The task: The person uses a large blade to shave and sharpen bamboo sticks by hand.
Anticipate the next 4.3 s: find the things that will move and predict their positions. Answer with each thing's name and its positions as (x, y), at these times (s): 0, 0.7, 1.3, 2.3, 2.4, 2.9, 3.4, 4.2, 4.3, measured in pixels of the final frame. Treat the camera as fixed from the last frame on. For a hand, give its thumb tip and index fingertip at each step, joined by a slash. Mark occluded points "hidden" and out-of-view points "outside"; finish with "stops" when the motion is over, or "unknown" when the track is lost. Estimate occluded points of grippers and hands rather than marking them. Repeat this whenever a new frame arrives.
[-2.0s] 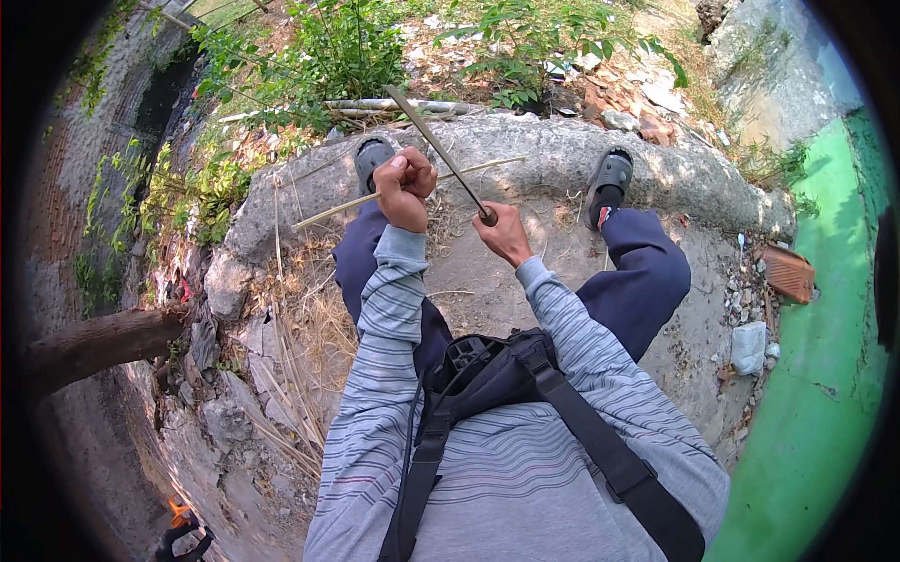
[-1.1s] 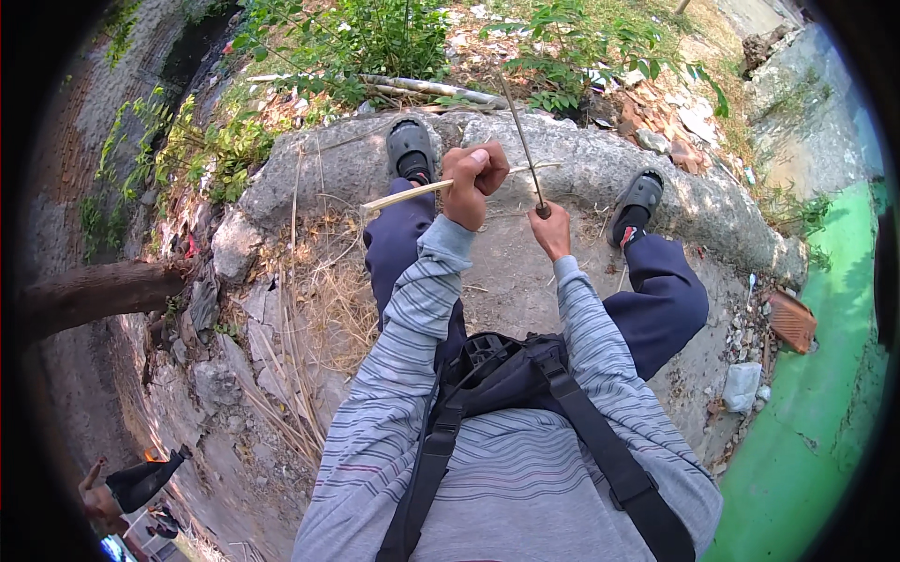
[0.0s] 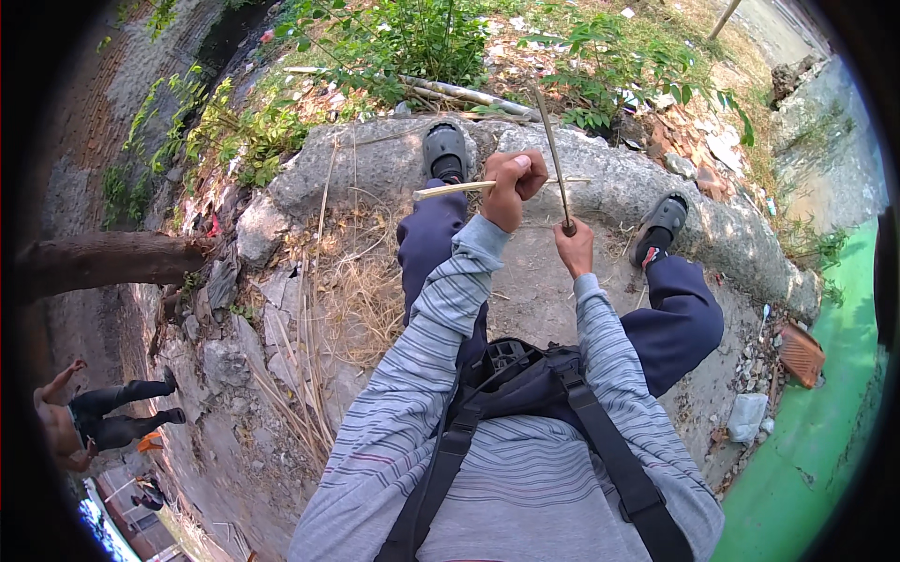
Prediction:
large machete blade with brown handle: (557, 166) (586, 186) (581, 185) (571, 196) (573, 196) (569, 193) (576, 200) (591, 219) (566, 202)
thin pale bamboo stick: (506, 183) (528, 186) (519, 193) (514, 183) (515, 184) (516, 178) (522, 178) (535, 176) (515, 183)
right hand: (558, 224)/(565, 230) (577, 231)/(582, 239) (577, 241)/(581, 247) (556, 243)/(560, 253) (560, 241)/(563, 251) (563, 243)/(567, 251) (566, 251)/(566, 259) (573, 252)/(574, 262) (560, 252)/(562, 261)

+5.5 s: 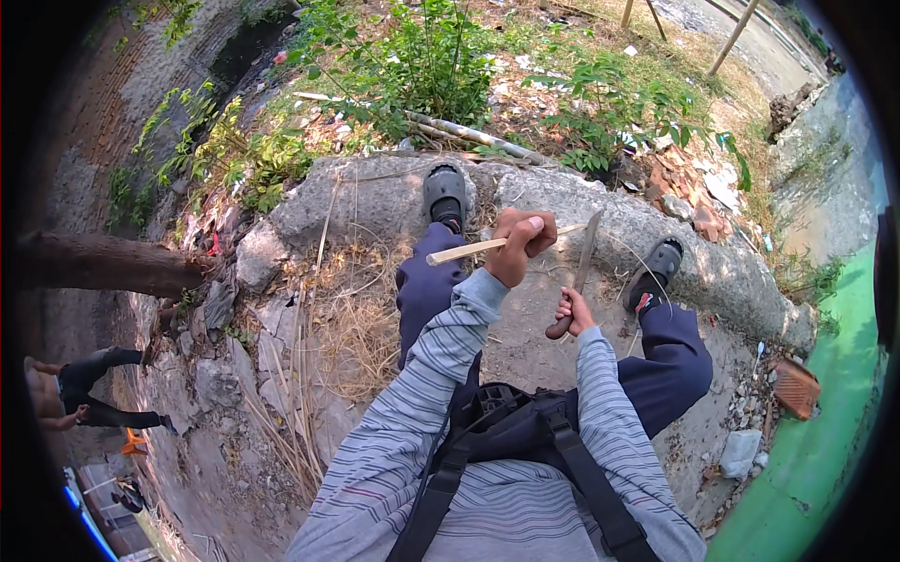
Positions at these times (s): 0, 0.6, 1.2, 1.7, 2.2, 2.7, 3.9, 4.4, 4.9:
large machete blade with brown handle: (582, 267) (580, 260) (577, 260) (580, 267) (580, 269) (585, 268) (584, 250) (554, 235) (536, 218)
thin pale bamboo stick: (515, 239) (509, 240) (500, 240) (505, 236) (503, 235) (502, 236) (504, 242) (487, 230) (495, 245)
left hand: (535, 222)/(536, 248) (541, 221)/(540, 247) (532, 221)/(534, 247) (519, 212)/(525, 239) (510, 209)/(520, 237) (508, 211)/(520, 238) (516, 230)/(523, 211) (479, 208)/(486, 202) (497, 224)/(508, 232)
right hand: (561, 289)/(565, 298) (565, 291)/(566, 297) (557, 297)/(560, 302) (559, 282)/(564, 293) (555, 293)/(563, 303) (561, 293)/(566, 299) (559, 289)/(564, 298) (540, 280)/(547, 292) (527, 284)/(536, 296)

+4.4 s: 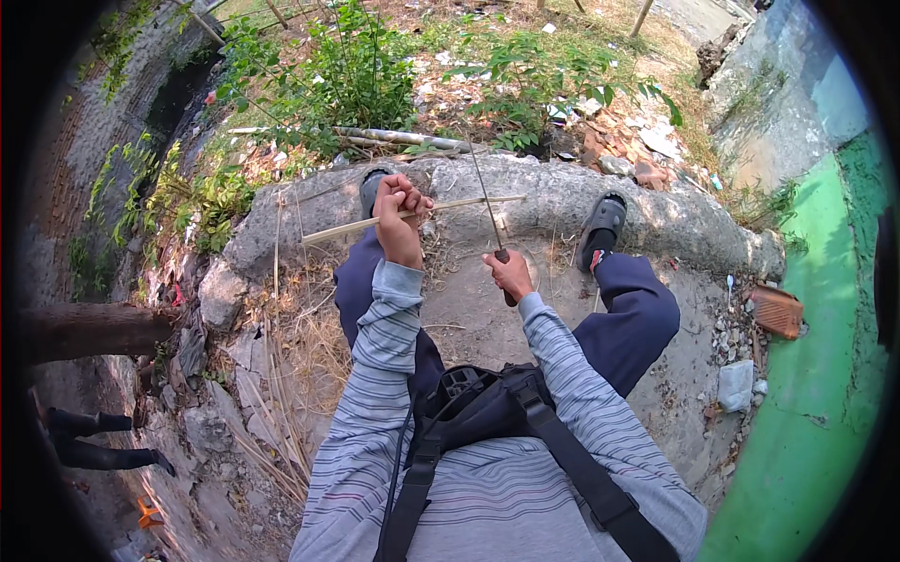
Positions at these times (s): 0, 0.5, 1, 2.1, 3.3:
large machete blade with brown handle: (489, 211) (466, 196) (478, 196) (504, 194) (505, 194)
thin pale bamboo stick: (413, 212) (422, 224) (428, 228) (437, 245) (458, 255)
left hand: (402, 193)/(407, 187) (421, 204)/(433, 209) (431, 212)/(441, 222) (464, 233)/(469, 238) (469, 249)/(471, 256)

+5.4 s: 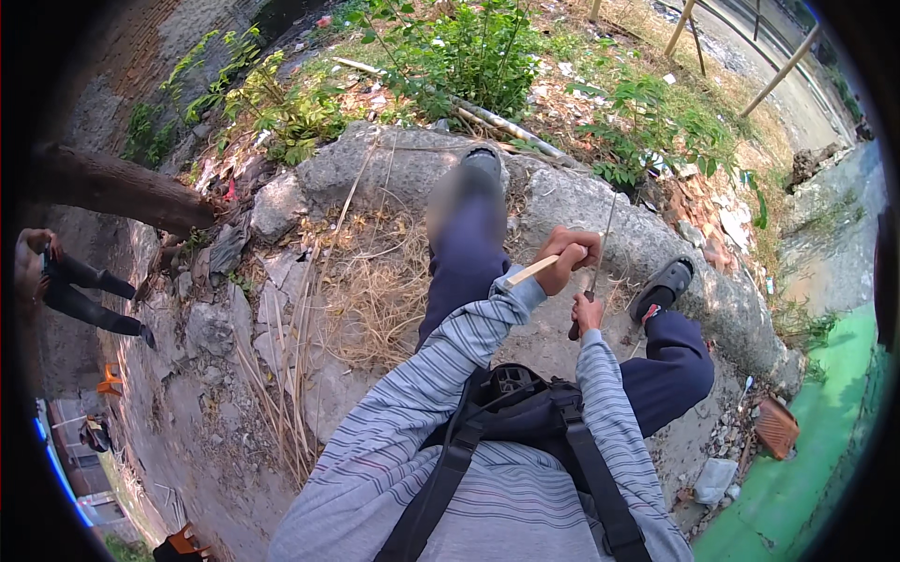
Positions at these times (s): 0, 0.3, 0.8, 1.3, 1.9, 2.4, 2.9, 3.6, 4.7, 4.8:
large machete blade with brown handle: (599, 256) (606, 278) (604, 277) (606, 273) (614, 268) (599, 245) (571, 197) (557, 204) (574, 200) (583, 206)
thin pale bamboo stick: (555, 259) (562, 254) (563, 248) (566, 248) (568, 250) (551, 225) (554, 232) (550, 238) (556, 250) (562, 261)
left hand: (584, 259)/(580, 263) (579, 250)/(577, 259) (574, 241)/(573, 253) (574, 246)/(572, 257) (568, 241)/(567, 253) (540, 206)/(548, 213) (554, 223)/(562, 218) (552, 226)/(555, 234) (567, 248)/(567, 257) (575, 260)/(574, 267)
right hand: (577, 295)/(578, 301) (580, 304)/(583, 309) (580, 301)/(583, 306) (580, 296)/(581, 303) (588, 289)/(587, 298) (574, 278)/(579, 289) (554, 274)/(559, 283) (549, 277)/(555, 282) (560, 269)/(567, 278) (564, 267)/(571, 276)

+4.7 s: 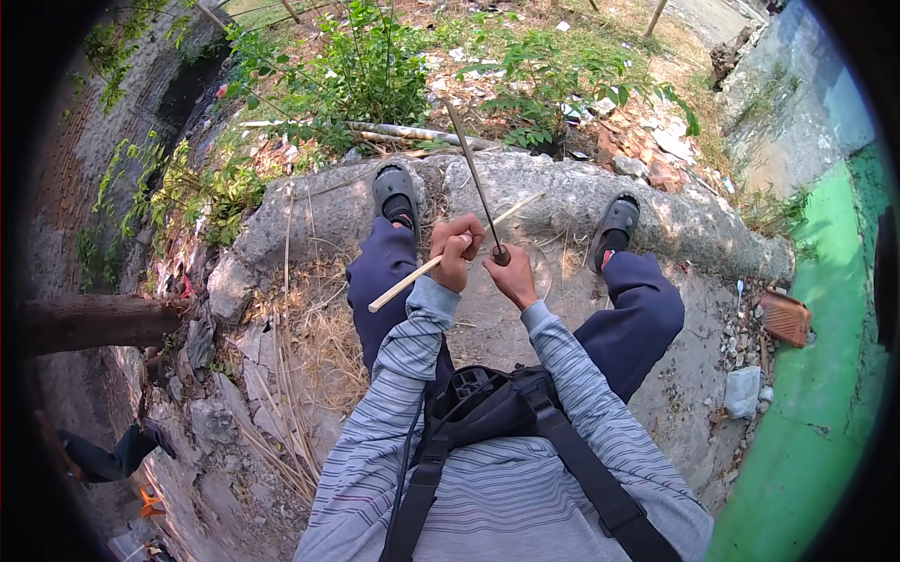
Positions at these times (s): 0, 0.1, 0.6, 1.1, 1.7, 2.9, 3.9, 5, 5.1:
large machete blade with brown handle: (478, 185) (490, 187) (529, 197) (544, 231) (552, 163) (455, 117) (584, 78) (491, 194) (489, 194)
thin pale bamboo stick: (458, 246) (467, 255) (491, 268) (499, 270) (460, 267) (487, 163) (539, 144) (510, 213) (506, 215)
left hand: (467, 240)/(474, 249) (478, 250)/(483, 256) (505, 279)/(507, 278) (510, 279)/(514, 276) (458, 294)/(475, 276) (499, 211)/(494, 178) (499, 212)/(500, 206) (492, 236)/(479, 244) (491, 237)/(479, 245)
right hand: (488, 257)/(498, 263) (492, 254)/(503, 260) (508, 249)/(513, 257) (522, 265)/(524, 269) (523, 189)/(510, 193) (501, 197)/(501, 181) (560, 160)/(559, 162) (544, 231)/(545, 227) (546, 231)/(547, 228)

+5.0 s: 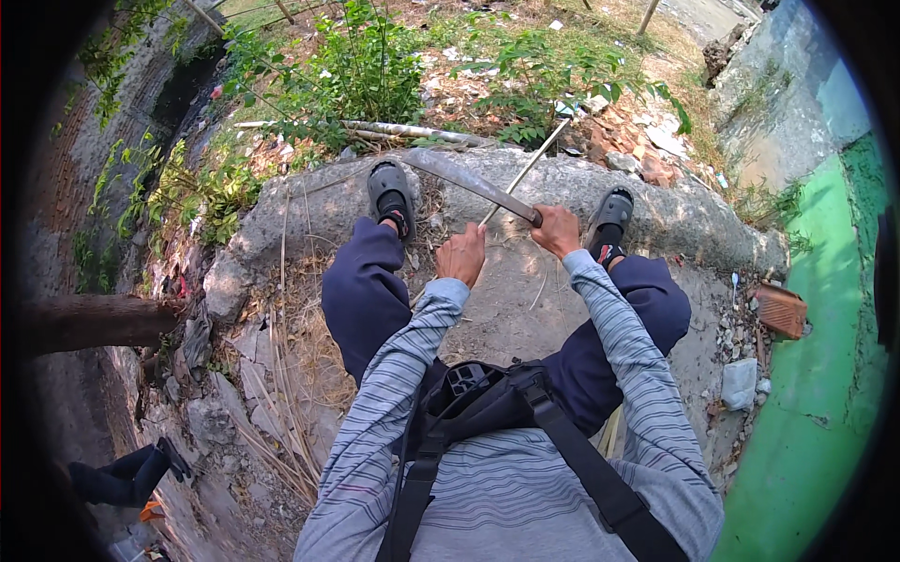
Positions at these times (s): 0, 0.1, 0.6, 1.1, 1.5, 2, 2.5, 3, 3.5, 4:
large machete blade with brown handle: (481, 187) (479, 187) (521, 161) (475, 202) (501, 177) (484, 198) (468, 218) (558, 153) (443, 233) (439, 238)
thin pale bamboo stick: (499, 205) (496, 207) (494, 225) (493, 227) (489, 234) (482, 235) (470, 252) (459, 256) (470, 254) (474, 248)
left hand: (482, 228)/(470, 237) (482, 229)/(470, 237) (484, 240)/(472, 248) (483, 241)/(472, 248) (483, 245)/(470, 253) (476, 250)/(463, 257) (460, 267)/(447, 273) (448, 272)/(438, 279) (459, 269)/(450, 273) (460, 265)/(452, 273)
right hand: (534, 222)/(535, 219) (535, 222)/(536, 219) (551, 213)/(554, 212) (530, 233)/(532, 232) (543, 223)/(543, 221) (540, 233)/(540, 230) (529, 238)/(530, 235) (567, 208)/(573, 213) (503, 260)/(506, 255) (497, 269)/(500, 268)

